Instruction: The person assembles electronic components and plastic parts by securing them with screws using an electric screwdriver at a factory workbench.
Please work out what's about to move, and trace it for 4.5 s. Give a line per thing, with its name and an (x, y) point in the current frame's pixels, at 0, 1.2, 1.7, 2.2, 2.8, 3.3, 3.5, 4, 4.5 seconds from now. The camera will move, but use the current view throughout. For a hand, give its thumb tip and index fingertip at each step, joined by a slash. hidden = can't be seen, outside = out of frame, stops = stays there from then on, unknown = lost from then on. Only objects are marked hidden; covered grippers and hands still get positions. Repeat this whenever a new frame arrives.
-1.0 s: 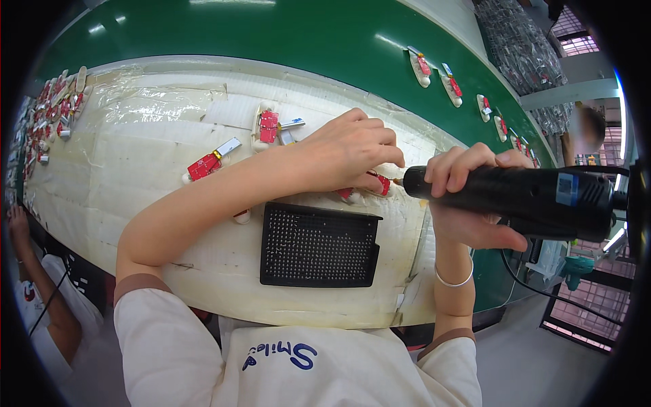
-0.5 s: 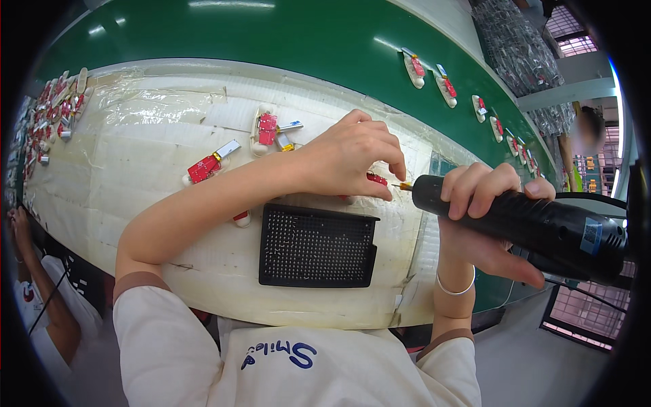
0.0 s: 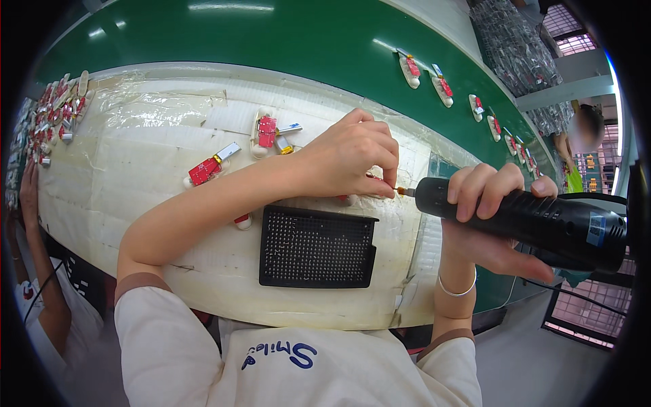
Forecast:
black electric screwdriver: (519, 219) (495, 217) (520, 214) (491, 170) (455, 156) (433, 163) (450, 163) (509, 215) (470, 267)
red circuit board on cream plastic base: (374, 181) (373, 192) (344, 173) (219, 149) (108, 138) stops
red circuit board on cream plastic base: (411, 69) (411, 69) (411, 69) (411, 69) (448, 101) (470, 128) (454, 136) (372, 180) (352, 199)
red circuit board on cream plastic base: (444, 89) (444, 89) (444, 89) (444, 89) (451, 101) hidden hidden hidden (365, 155)
red circuit board on cream plastic base: (476, 106) (476, 106) (476, 106) (476, 106) (476, 106) (475, 120) (457, 120) (372, 127) (361, 134)
left hand: (388, 198)/(379, 187) (367, 200)/(369, 190) (331, 173)/(340, 155) (173, 78)/(175, 52) (426, 113)/(433, 103) (455, 130)/(457, 116) (449, 129)/(450, 116) (365, 182)/(377, 163) (341, 196)/(346, 183)
right hand: (545, 300)/(547, 178) (493, 293)/(476, 171) (517, 292)/(507, 170) (474, 212)/(454, 135) (408, 187)/(414, 133) (378, 205)/(400, 140) (401, 198)/(408, 142) (532, 287)/(513, 162) (487, 348)/(453, 229)

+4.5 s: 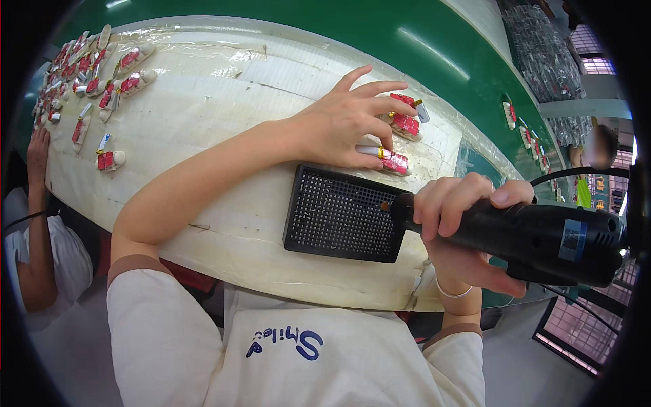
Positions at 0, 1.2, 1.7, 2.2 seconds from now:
black electric screwdriver: (514, 234) (514, 202) (511, 230) (508, 227)
red circuit board on cream plastic base: (394, 162) (391, 171) (375, 159) (377, 164)
left hand: (376, 162)/(383, 149) (382, 177)/(375, 161) (355, 162)/(361, 146) (368, 173)/(377, 156)
right hand: (521, 322)/(501, 194) (528, 296)/(505, 155) (522, 333)/(515, 198) (521, 324)/(506, 192)

